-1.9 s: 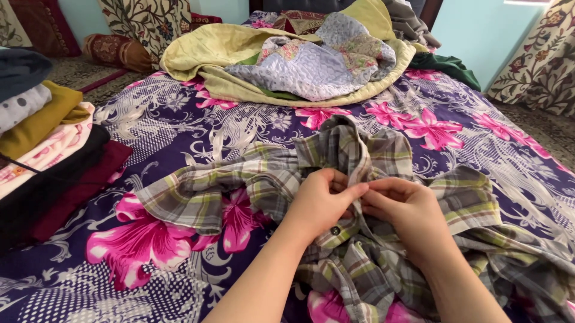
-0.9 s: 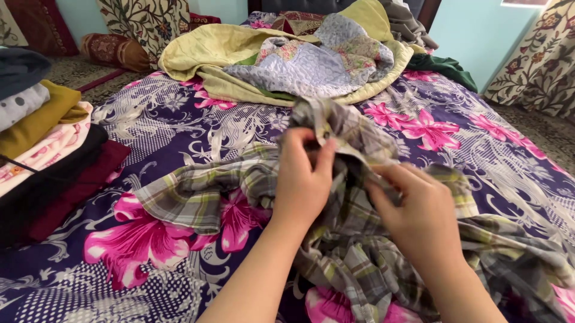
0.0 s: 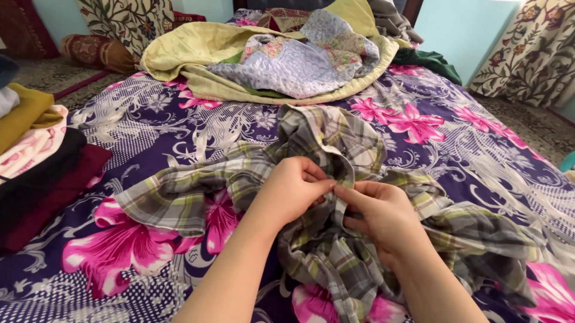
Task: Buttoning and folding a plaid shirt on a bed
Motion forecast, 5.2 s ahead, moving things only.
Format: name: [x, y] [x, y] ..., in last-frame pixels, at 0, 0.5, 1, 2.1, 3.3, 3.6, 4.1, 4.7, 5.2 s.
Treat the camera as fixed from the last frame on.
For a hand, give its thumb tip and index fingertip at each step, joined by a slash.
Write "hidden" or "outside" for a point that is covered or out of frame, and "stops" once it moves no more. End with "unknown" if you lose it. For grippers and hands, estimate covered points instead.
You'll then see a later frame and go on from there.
left hand: [337, 183]/[325, 190] [331, 203]/[327, 205] [337, 196]/[331, 198] [339, 188]/[332, 200] [340, 192]/[338, 192] [339, 195]/[337, 194] [342, 187]/[339, 192] [345, 179]/[319, 203] [342, 177]/[317, 202]
right hand: [336, 188]/[349, 196] [340, 199]/[344, 203] [343, 194]/[348, 206] [339, 192]/[347, 198] [340, 196]/[349, 193] [350, 200]/[349, 196] [339, 198]/[344, 197] [339, 200]/[343, 200] [347, 203]/[349, 199]

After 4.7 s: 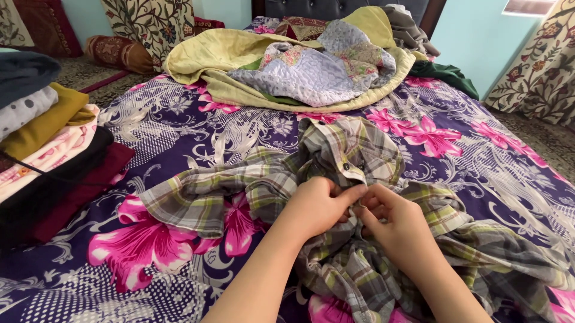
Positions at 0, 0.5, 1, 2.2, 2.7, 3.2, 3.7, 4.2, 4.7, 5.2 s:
left hand: [366, 189]/[338, 211] [362, 187]/[336, 211] [354, 186]/[345, 209] [368, 180]/[349, 182] [313, 138]/[308, 161] [348, 167]/[333, 148] [345, 231]/[345, 199] [349, 207]/[346, 208] [362, 234]/[364, 226] [351, 204]/[352, 195]
right hand: [357, 209]/[361, 209] [364, 213]/[367, 209] [359, 202]/[362, 206] [378, 207]/[378, 203] [372, 217]/[374, 204] [362, 209]/[358, 202] [374, 247]/[367, 240] [380, 209]/[378, 225] [378, 225]/[383, 242] [402, 189]/[395, 195]

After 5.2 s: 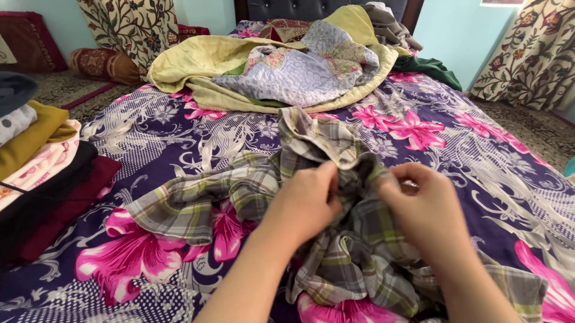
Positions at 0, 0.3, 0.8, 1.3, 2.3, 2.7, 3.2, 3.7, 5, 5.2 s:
left hand: [335, 202]/[336, 193] [340, 213]/[350, 218] [352, 218]/[349, 210] [351, 220]/[340, 200] [355, 211]/[351, 205] [352, 213]/[354, 202] [355, 210]/[360, 192] [353, 214]/[345, 205] [348, 199]/[350, 196] [352, 193]/[350, 192]
right hand: [383, 184]/[377, 190] [356, 209]/[355, 205] [363, 207]/[361, 208] [354, 209]/[357, 215] [354, 215]/[357, 211] [353, 218]/[358, 206] [353, 218]/[357, 207] [356, 214]/[355, 202] [357, 204]/[358, 207] [355, 201]/[361, 203]

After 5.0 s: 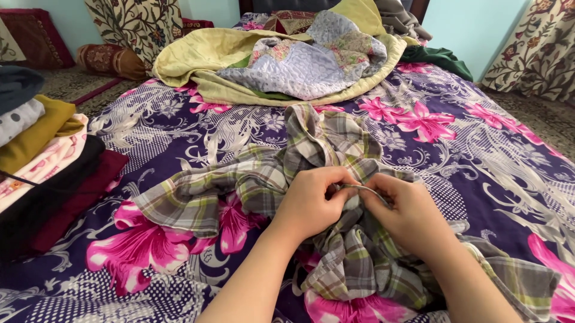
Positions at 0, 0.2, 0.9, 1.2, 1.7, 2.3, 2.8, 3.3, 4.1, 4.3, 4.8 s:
grey and green plaid shirt: [346, 214] [345, 213] [343, 206] [342, 199] [343, 201] [352, 200] [343, 201] [342, 201] [345, 199] [344, 199] [350, 200]
left hand: [353, 192]/[356, 189] [357, 186]/[355, 185] [332, 156]/[329, 159] [294, 141]/[294, 143] [349, 212]/[355, 152] [340, 204]/[324, 187] [324, 172]/[305, 175] [335, 192]/[316, 165] [339, 203]/[315, 195] [341, 247]/[320, 189] [351, 203]/[342, 200]
right hand: [362, 197]/[364, 200] [361, 194]/[367, 196] [371, 198]/[378, 197] [396, 173]/[400, 170] [357, 214]/[360, 212] [467, 149]/[460, 144] [376, 223]/[367, 222] [376, 197]/[369, 198] [407, 217]/[409, 224] [390, 190]/[392, 200] [416, 175]/[417, 172]

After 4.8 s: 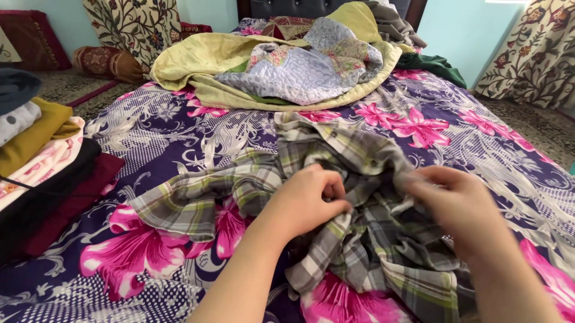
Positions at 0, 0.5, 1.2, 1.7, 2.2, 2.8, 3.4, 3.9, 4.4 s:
left hand: [347, 207]/[338, 205] [360, 201]/[366, 205] [359, 211]/[355, 211] [376, 282]/[355, 218] [363, 230]/[359, 222] [362, 210]/[367, 204] [363, 199]/[366, 186] [356, 205]/[367, 185] [354, 209]/[354, 207]
right hand: [411, 180]/[412, 177] [371, 193]/[378, 205] [368, 202]/[390, 217] [388, 211]/[403, 216] [379, 215]/[402, 219] [374, 209]/[380, 216] [369, 197]/[384, 203] [362, 212]/[369, 206] [361, 217]/[365, 213]

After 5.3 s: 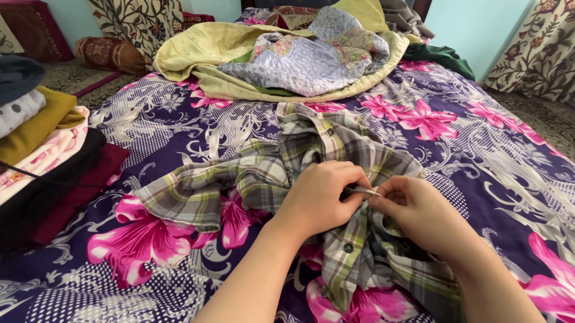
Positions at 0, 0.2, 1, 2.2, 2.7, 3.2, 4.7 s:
left hand: [363, 196]/[366, 193] [366, 190]/[363, 185] [347, 171]/[341, 162] [365, 185]/[349, 189] [344, 181]/[336, 163] [350, 179]/[335, 175] [371, 201]/[368, 212]
right hand: [367, 202]/[376, 210] [368, 196]/[374, 201] [392, 212]/[393, 188] [426, 190]/[415, 186] [415, 196]/[416, 214] [394, 218]/[392, 206] [372, 208]/[377, 202]

